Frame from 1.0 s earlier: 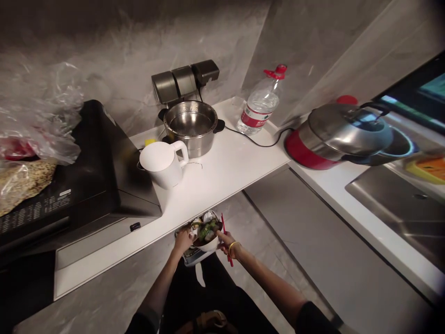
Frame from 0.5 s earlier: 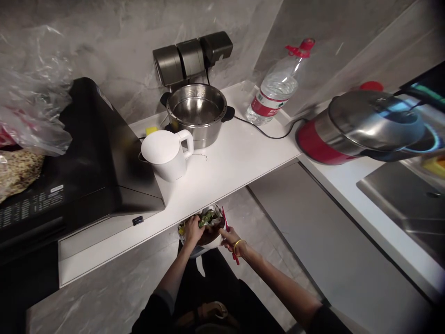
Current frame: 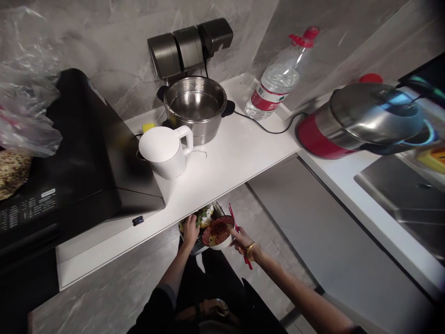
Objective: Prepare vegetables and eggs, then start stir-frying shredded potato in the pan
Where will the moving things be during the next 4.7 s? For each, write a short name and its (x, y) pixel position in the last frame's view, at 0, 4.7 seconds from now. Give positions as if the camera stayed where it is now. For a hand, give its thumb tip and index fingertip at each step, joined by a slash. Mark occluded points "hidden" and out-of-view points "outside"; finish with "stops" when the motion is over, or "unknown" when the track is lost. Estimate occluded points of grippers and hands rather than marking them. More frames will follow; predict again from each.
pink patterned bowl: (218, 233) (199, 243)
clump of vegetable scraps and tissue: (204, 217) (213, 221)
left hand: (198, 224)/(197, 218) (193, 248)/(180, 236)

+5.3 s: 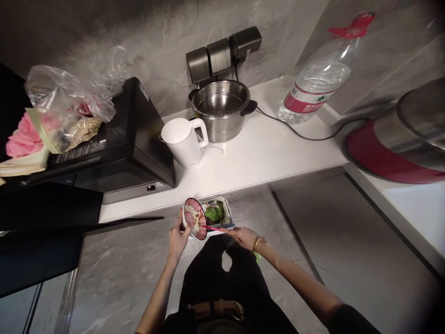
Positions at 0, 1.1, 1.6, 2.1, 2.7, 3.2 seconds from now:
pink patterned bowl: (195, 218) (195, 220) (192, 222) (194, 221) (193, 222) (240, 216)
pair of red chopsticks: (221, 230) (225, 224) (222, 232) (216, 231) (223, 229) (320, 245)
left hand: (189, 223)/(182, 210) (188, 223)/(181, 211) (186, 225)/(177, 213) (187, 223)/(180, 214) (186, 224)/(178, 214) (220, 214)/(218, 206)
right hand: (232, 235)/(221, 228) (234, 233)/(220, 221) (230, 239)/(216, 227) (228, 240)/(215, 227) (232, 241)/(219, 226) (306, 251)/(296, 246)

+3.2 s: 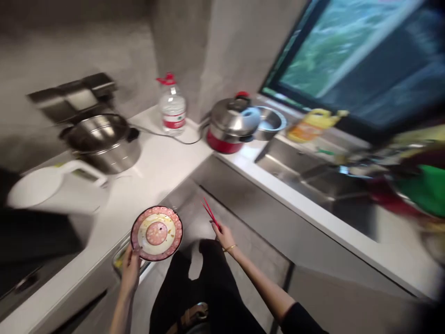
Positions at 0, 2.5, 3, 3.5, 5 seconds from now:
pink patterned bowl: (156, 233) (291, 188) (297, 185) stops
pair of red chopsticks: (212, 216) hidden hidden (298, 185) (298, 185)
right hand: (214, 224)/(211, 224) (322, 178)/(318, 179) unknown

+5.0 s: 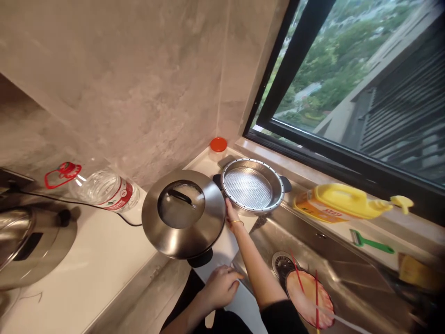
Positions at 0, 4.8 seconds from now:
pair of red chopsticks: (308, 288) (330, 325)
left hand: (237, 282)/(245, 279) (349, 333)/outside

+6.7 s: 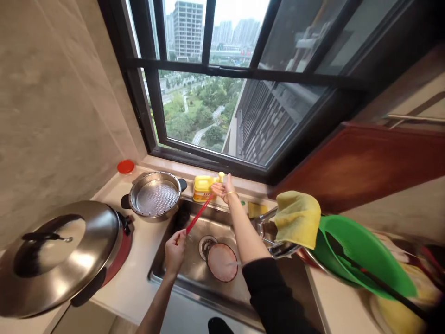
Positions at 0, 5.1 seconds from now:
pair of red chopsticks: (196, 217) (224, 262)
left hand: (186, 231)/(189, 232) (221, 268)/(218, 273)

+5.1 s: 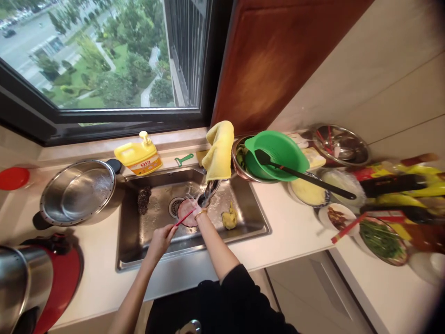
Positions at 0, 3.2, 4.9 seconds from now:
left hand: (178, 228)/(180, 231) (164, 219)/(168, 227) (171, 217)/(175, 225)

